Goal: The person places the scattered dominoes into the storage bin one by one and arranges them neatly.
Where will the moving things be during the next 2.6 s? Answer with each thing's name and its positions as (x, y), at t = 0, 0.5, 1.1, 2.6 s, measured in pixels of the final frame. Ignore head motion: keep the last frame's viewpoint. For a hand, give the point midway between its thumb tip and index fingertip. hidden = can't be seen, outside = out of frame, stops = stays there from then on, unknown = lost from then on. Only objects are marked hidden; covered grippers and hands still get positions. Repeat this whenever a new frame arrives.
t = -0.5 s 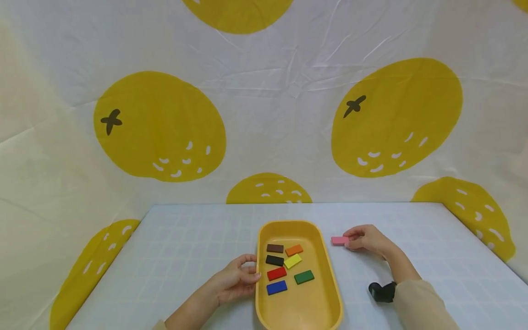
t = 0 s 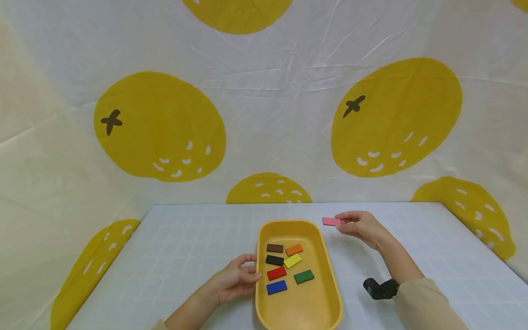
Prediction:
pink domino: (332, 222) (318, 221) (299, 232) (281, 256)
right hand: (336, 222) (323, 222) (304, 234) (285, 258)

